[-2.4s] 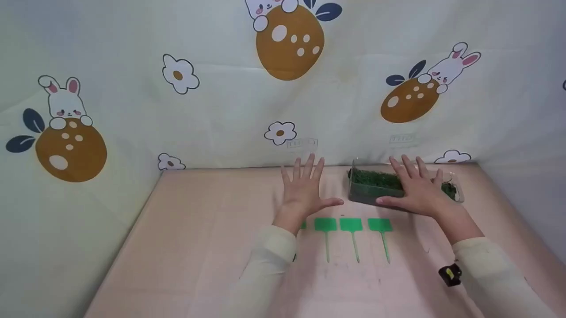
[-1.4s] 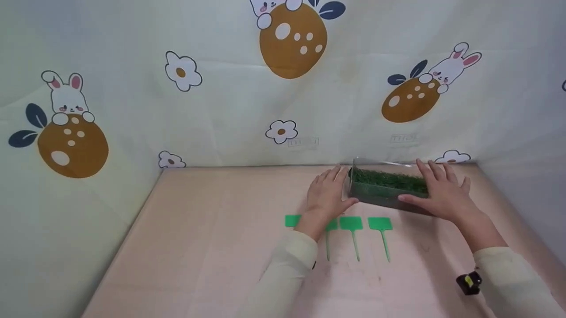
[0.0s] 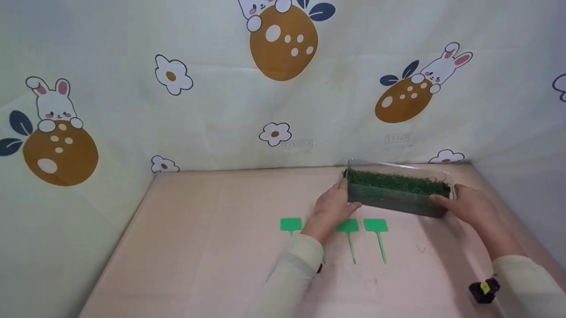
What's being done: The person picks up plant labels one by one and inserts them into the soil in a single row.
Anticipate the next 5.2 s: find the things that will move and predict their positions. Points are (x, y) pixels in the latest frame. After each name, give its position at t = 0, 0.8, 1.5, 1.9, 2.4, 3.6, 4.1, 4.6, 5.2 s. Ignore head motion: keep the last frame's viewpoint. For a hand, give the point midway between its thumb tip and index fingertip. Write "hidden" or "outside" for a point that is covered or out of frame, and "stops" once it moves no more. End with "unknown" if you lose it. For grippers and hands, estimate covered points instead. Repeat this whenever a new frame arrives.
clear rectangular planter with green grass: (398, 190) (386, 190) (360, 191) (349, 190) (341, 192) stops
left hand: (348, 193) (336, 186) (310, 187) (301, 187) (293, 191) (289, 191) (301, 198) (334, 215) (367, 234)
right hand: (441, 193) (425, 201) (401, 190) (391, 189) (381, 191) (379, 187) stops

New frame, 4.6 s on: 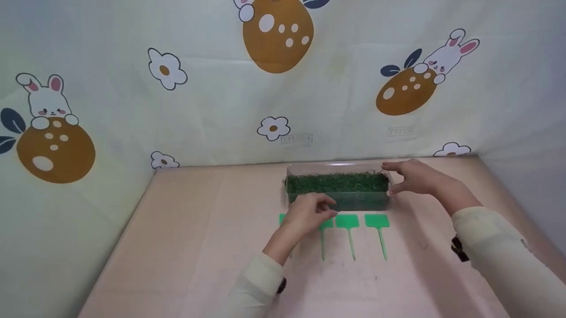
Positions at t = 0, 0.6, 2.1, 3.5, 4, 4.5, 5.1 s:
green T-shaped plant label: (378, 224) (378, 224) (378, 224) (381, 219) (387, 221) (382, 212) (373, 189)
left hand: (333, 211) (367, 230) (377, 244) (376, 231) (369, 233) (366, 224) (364, 207)

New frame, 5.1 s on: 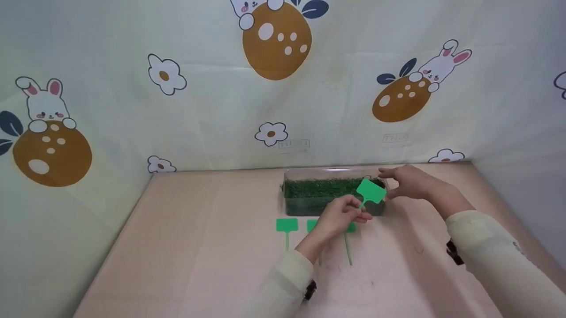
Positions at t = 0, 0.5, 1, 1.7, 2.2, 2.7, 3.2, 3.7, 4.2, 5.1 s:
green T-shaped plant label: (370, 194) (363, 182) (364, 172) (364, 168) (362, 165) (365, 165) (372, 170) (372, 174) stops
left hand: (360, 212) (359, 200) (361, 187) (360, 179) (359, 178) (365, 177) (369, 180) (367, 186) stops

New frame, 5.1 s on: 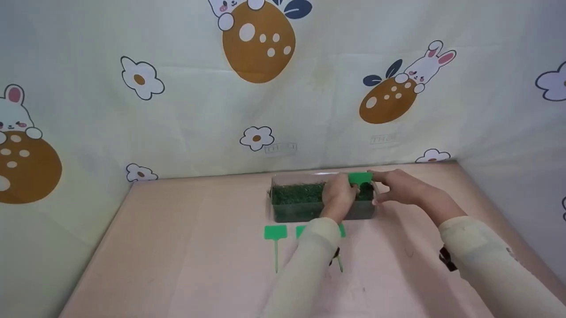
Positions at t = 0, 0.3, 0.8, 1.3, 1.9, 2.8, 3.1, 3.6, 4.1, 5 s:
green T-shaped plant label: (341, 232) (341, 232) (341, 232) (341, 232) (341, 232) (341, 232) (341, 232) (346, 240) (346, 220) (326, 175)
left hand: (354, 191) (354, 188) (343, 183) (337, 183) (336, 187) (339, 224) (334, 251) (329, 254) (336, 235) (325, 191)

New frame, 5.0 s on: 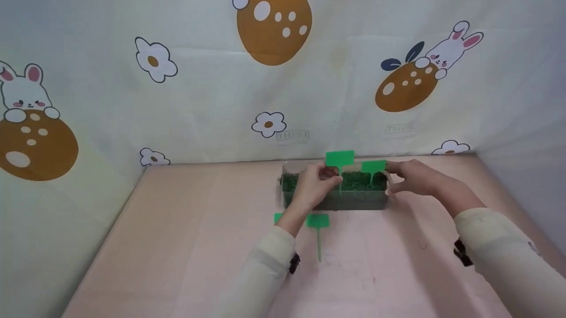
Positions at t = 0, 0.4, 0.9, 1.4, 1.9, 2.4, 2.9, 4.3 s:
left hand: (337, 179) (342, 172) (343, 174) (342, 180) (339, 182) (340, 182) (335, 174) (315, 236)

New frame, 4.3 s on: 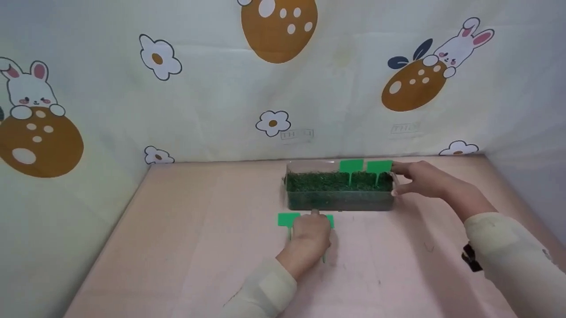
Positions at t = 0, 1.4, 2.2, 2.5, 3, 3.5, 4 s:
green T-shaped plant label: (325, 223) (318, 156) (327, 166) (325, 165) (324, 168) stops
left hand: (319, 236) (318, 174) (322, 177) (318, 180) (315, 182) stops

